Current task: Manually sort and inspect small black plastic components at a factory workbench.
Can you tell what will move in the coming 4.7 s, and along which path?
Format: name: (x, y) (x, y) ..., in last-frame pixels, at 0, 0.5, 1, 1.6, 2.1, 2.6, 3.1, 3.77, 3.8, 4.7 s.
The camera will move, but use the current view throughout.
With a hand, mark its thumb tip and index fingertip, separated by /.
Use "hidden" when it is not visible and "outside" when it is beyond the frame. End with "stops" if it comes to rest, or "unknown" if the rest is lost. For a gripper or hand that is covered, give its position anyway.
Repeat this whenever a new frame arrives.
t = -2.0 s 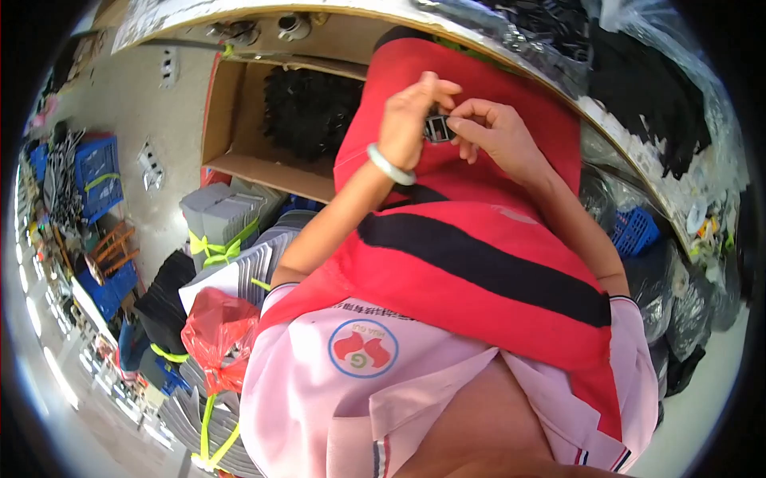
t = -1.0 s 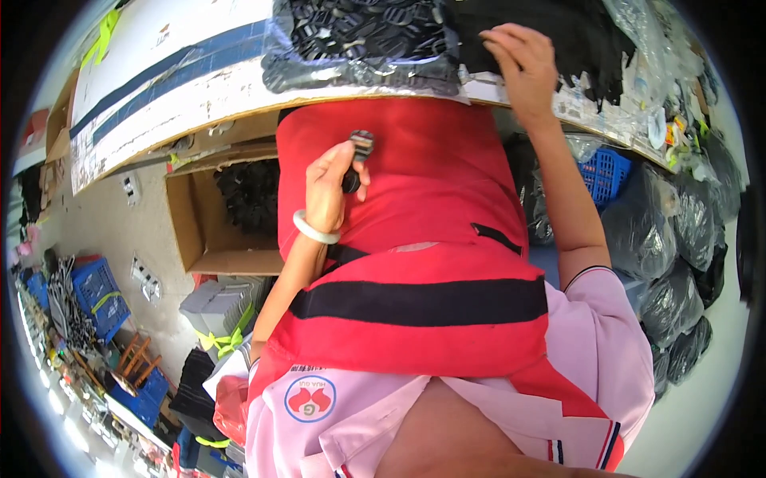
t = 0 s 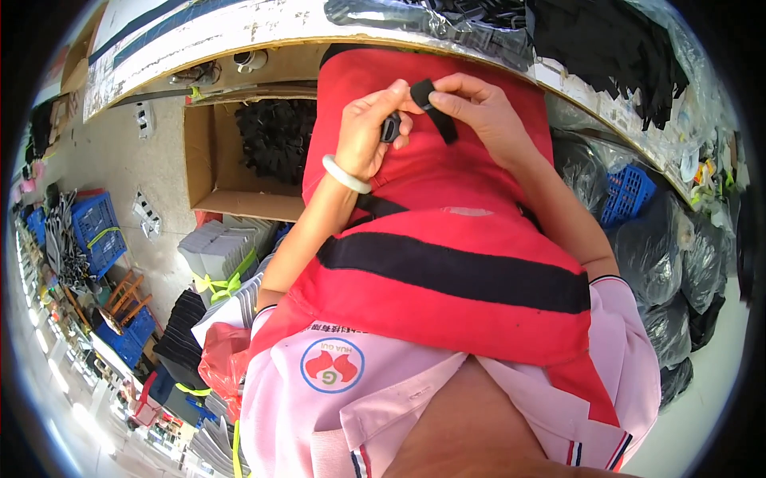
handful of black plastic buckles: (393, 125) (416, 96) (399, 105) (403, 114) (296, 158) (350, 121) (388, 127) (389, 130) (390, 130) (398, 105)
short black webbing strap: (436, 110) (438, 124) (424, 124) (421, 118) (422, 115) (423, 111) (425, 107) (444, 140) stops
left hand: (407, 97)/(420, 94) (414, 93)/(418, 87) (417, 109)/(417, 94) (411, 120)/(416, 106) (295, 171)/(297, 154) (360, 121)/(366, 104) (387, 105)/(401, 101) (394, 102)/(405, 103) (395, 103)/(406, 104) (400, 120)/(398, 112)
right hand: (438, 95)/(432, 93) (440, 115)/(446, 125) (427, 131)/(434, 141) (436, 114)/(433, 117) (477, 77)/(477, 74) (569, 28)/(568, 19) (444, 114)/(424, 101) (422, 116)/(415, 97) (422, 115)/(415, 95) (410, 103)/(406, 110)

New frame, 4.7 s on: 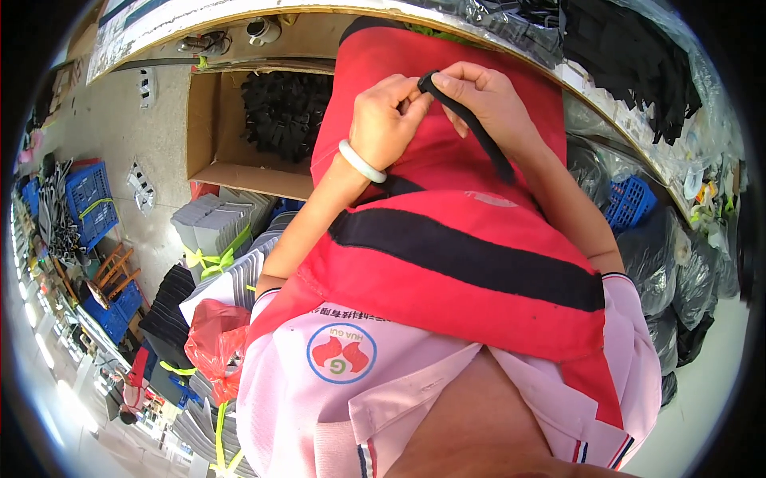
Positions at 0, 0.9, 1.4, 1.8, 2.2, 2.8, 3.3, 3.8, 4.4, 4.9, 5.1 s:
handful of black plastic buckles: (424, 85) (428, 82) (408, 104) (429, 64) (423, 66) (424, 91) (432, 109) (431, 119) (368, 137) (260, 152) (358, 90)
short black webbing strap: (473, 124) (474, 119) (465, 119) (450, 90) (434, 87) (427, 108) (424, 126) (431, 131) (401, 118) hidden hidden
left hand: (424, 100)/(423, 92) (427, 97)/(427, 84) (414, 69)/(431, 76) (425, 66)/(431, 63) (429, 77)/(430, 63) (420, 98)/(428, 84) (423, 112)/(431, 101) (421, 124)/(430, 115) (374, 142)/(378, 131) (260, 139)/(261, 123) (357, 100)/(367, 78)
right hand: (439, 82)/(433, 89) (450, 74)/(443, 83) (439, 76)/(431, 73) (451, 74)/(458, 86) (442, 72)/(441, 72) (449, 72)/(443, 74) (443, 105)/(450, 115) (444, 99)/(446, 104) (418, 98)/(429, 92) (608, 92)/(607, 71) (627, 64)/(630, 55)

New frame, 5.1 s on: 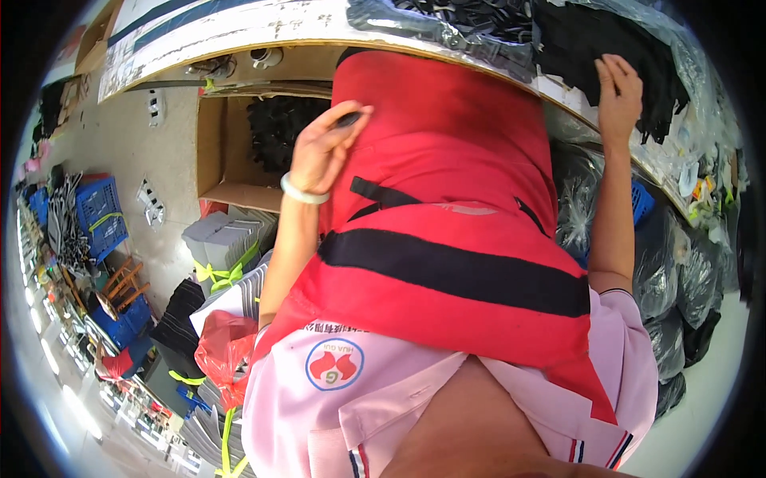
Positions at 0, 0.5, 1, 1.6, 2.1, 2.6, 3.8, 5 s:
handful of black plastic buckles: (348, 118) (390, 110) (405, 99) (412, 108) (414, 106) (419, 128) hidden hidden
short black webbing strap: hidden (443, 137) (449, 139) (445, 132) (426, 130) (419, 132) hidden hidden
left hand: (347, 128)/(355, 107) (393, 109)/(399, 104) (410, 112)/(409, 98) (395, 110)/(407, 108) (402, 105)/(407, 99) (411, 138)/(416, 122) (444, 6)/outside outside/(468, 14)
right hand: (599, 65)/(602, 55) (425, 115)/(424, 119) (427, 109)/(426, 118) (426, 99)/(415, 101) (428, 128)/(442, 141) (430, 115)/(425, 123) (412, 159)/(406, 152) (464, 84)/(453, 76)

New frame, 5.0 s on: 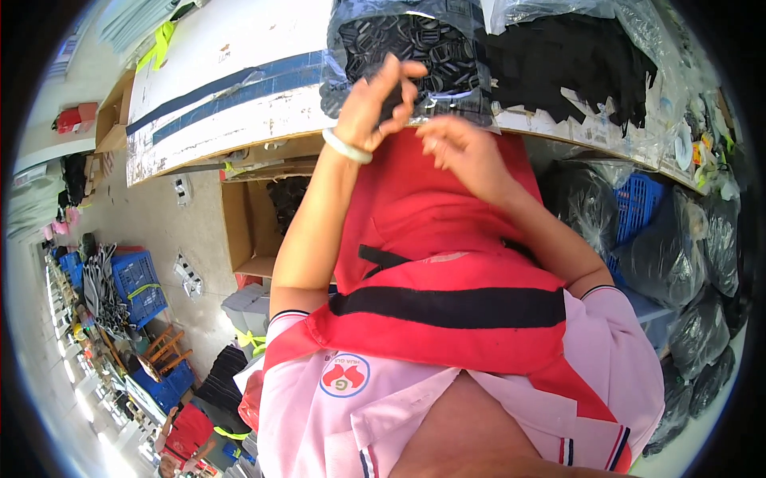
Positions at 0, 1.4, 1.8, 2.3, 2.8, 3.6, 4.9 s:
handful of black plastic buckles: (390, 100) (422, 181) (426, 153) (412, 162) (407, 174) (400, 192) (379, 216)
short black webbing strap: hidden hidden (468, 191) (457, 181) (431, 168) (418, 187) hidden
left hand: (392, 62)/(418, 77) (421, 169)/(428, 179) (431, 158)/(435, 152) (424, 160)/(422, 150) (413, 159)/(421, 162) (413, 193)/(414, 181) (393, 220)/(382, 175)
right hand: (430, 145)/(421, 140) (525, 95)/(524, 87) (451, 162)/(453, 172) (443, 150)/(440, 156) (438, 161)/(436, 154) (429, 175)/(428, 181) (385, 213)/(379, 208)

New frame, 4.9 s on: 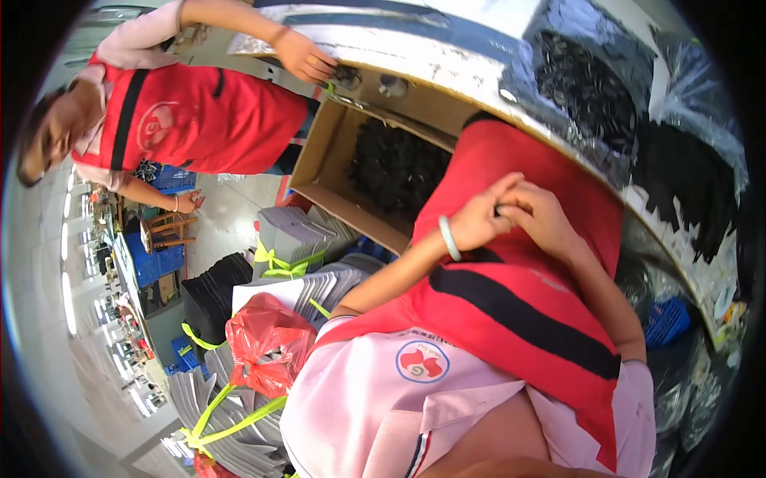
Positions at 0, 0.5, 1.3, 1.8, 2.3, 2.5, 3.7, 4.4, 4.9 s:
handful of black plastic buckles: (497, 210) (517, 196) (506, 199) (537, 177) (521, 186) (523, 198) (520, 205) (482, 228) (493, 209)
short black webbing strap: hidden hidden hidden (560, 232) (559, 216) (553, 213) (536, 221) (513, 219) hidden
left hand: (508, 221)/(518, 176) (522, 183)/(528, 185) (511, 184)/(519, 183) (537, 182)/(542, 180) (534, 188)/(537, 178) (535, 198)/(539, 187) (531, 211)/(537, 203) (494, 234)/(503, 227) (522, 232)/(526, 193)
right hand: (507, 211)/(503, 204) (533, 201)/(532, 198) (670, 160)/(672, 165) (562, 202)/(559, 207) (559, 187)/(551, 187) (556, 185)/(547, 184) (555, 207)/(549, 216) (524, 206)/(526, 205) (514, 214)/(510, 206)

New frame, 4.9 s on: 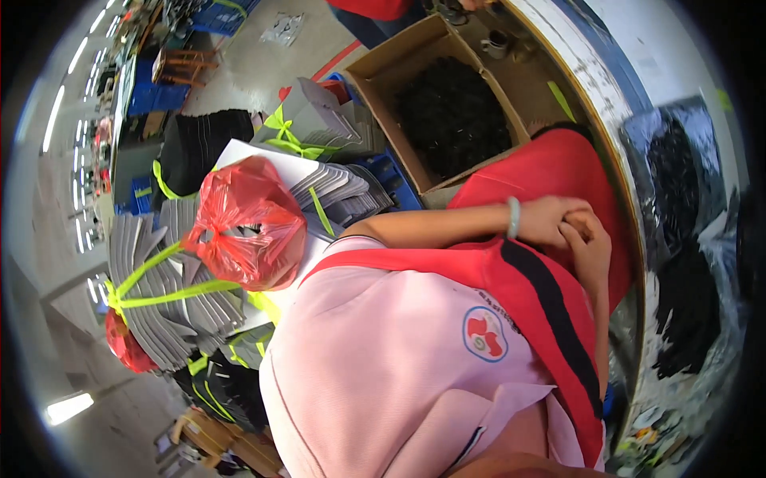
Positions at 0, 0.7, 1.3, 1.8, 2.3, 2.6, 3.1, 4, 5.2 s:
handful of black plastic buckles: (562, 210) (570, 199) (558, 185) (557, 179) (546, 178) (552, 168) (549, 171) (548, 174) (220, 145)
left hand: (568, 245)/(588, 217) (569, 193)/(567, 199) (562, 177)/(557, 192) (565, 186)/(558, 192) (552, 166)/(553, 175) (554, 168)/(553, 172) (557, 176)/(553, 182) (551, 165)/(550, 173) (219, 150)/(229, 148)
right hand: (568, 226)/(568, 217) (577, 201)/(573, 207) (570, 179)/(567, 170) (562, 170)/(560, 175) (567, 168)/(566, 173) (560, 173)/(559, 178) (558, 162)/(560, 176) (556, 159)/(559, 175) (551, 178)/(550, 180)

